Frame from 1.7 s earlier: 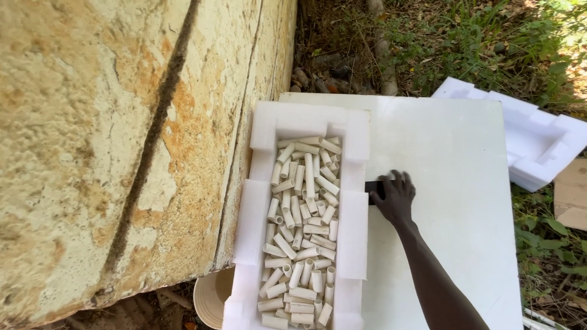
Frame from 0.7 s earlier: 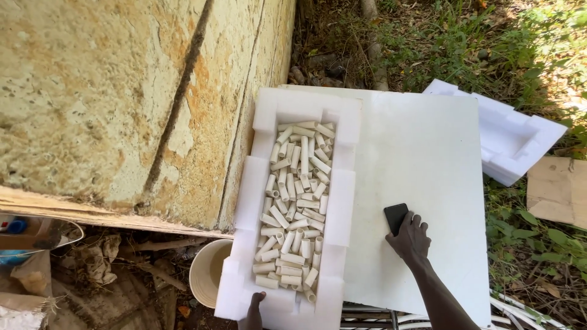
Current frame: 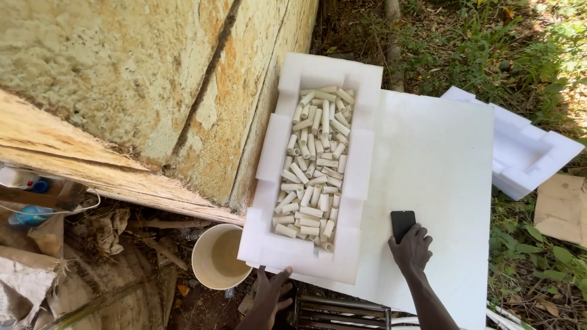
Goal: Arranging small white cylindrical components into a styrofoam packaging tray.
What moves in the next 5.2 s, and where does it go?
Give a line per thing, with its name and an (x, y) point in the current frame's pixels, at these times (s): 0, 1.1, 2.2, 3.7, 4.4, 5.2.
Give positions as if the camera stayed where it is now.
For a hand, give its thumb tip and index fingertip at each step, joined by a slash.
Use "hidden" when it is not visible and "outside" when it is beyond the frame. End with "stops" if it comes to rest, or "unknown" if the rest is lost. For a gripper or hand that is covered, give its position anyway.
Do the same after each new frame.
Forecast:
black smartphone: (404, 227) (394, 267) outside (59, 193) (43, 186) (33, 187)
foam tray filled with white tubes: (315, 167) (321, 187) stops
left hand: (290, 268)/(262, 266) (266, 293)/(269, 294) outside outside outside outside
right hand: (392, 239)/(420, 227) (406, 264)/(385, 254) outside (79, 196)/(107, 199) (67, 185)/(82, 175) (66, 230)/(88, 207)

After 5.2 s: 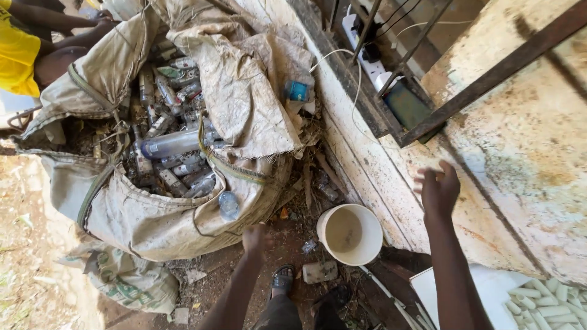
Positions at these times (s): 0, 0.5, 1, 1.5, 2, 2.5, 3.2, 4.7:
cut clear plastic bottle with blue cap: (228, 205) (229, 204) (235, 202) (376, 270) outside outside outside outside
bunch of clear plastic strips: hidden hidden hidden (347, 265) outside outside outside (528, 307)
left hand: (262, 224)/(261, 228) (226, 214)/(225, 214) (230, 214)/(228, 204) (353, 259)/(366, 260) outside outside (520, 287)/(525, 294) (548, 301)/(538, 298)

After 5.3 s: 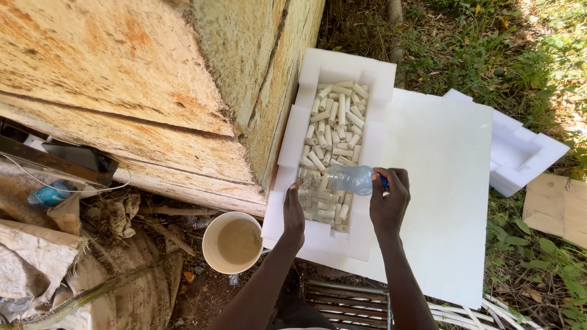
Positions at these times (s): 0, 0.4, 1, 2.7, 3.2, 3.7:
cut clear plastic bottle with blue cap: (352, 180) (361, 196) (407, 207) outside outside outside
left hand: (293, 182)/(296, 180) (295, 191)/(296, 181) (304, 210)/(300, 196) outside outside outside
right hand: (376, 173)/(373, 171) (391, 199)/(386, 194) (405, 210)/(403, 204) (292, 283)/(291, 283) unknown

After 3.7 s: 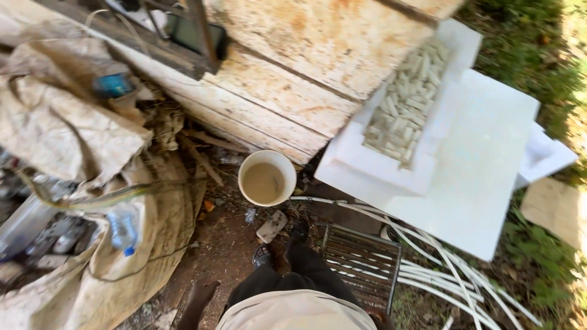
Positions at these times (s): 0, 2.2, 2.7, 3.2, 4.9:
empty white foam tray: (546, 154) (546, 154) (546, 154) (546, 154) (556, 135)
slatted metal chair: (360, 268) (360, 268) (386, 308) (389, 280) hidden
left hand: (219, 281)/(217, 288) (394, 175)/(385, 152) (420, 188)/(419, 163) (520, 164)/(529, 142) unknown

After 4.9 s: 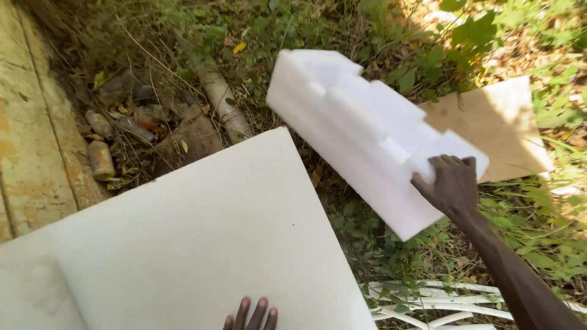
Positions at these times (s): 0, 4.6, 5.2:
empty white foam tray: (371, 142) outside outside
right hand: (412, 175)/(428, 169) outside unknown

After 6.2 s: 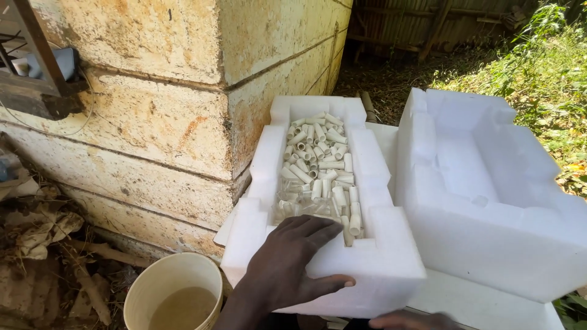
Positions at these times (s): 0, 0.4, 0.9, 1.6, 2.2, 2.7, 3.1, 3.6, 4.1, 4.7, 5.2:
small white plastic tube: hidden hidden hidden (317, 176) (315, 165) (324, 148) (324, 160) (324, 157) stops
small clear plastic strip: hidden hidden hidden hidden (327, 193) (339, 152) (339, 161) stops
left hand: (350, 278)/(341, 223) (327, 138)/(314, 118) (322, 167)/(329, 164) (319, 182)/(324, 176) (313, 159)/(319, 154) (322, 154)/(323, 142) (325, 169)/(326, 153) (327, 167)/(331, 152) (326, 164)/(330, 150) stops
right hand: (403, 326)/(384, 310) (340, 227)/(326, 197) (353, 200)/(340, 185) (338, 199)/(324, 194) (330, 196)/(328, 191) (339, 162)/(345, 151) (340, 167)/(342, 160) (342, 166)/(341, 158) (342, 164)/(339, 152) (344, 164)/(340, 154) (342, 163)/(340, 157)

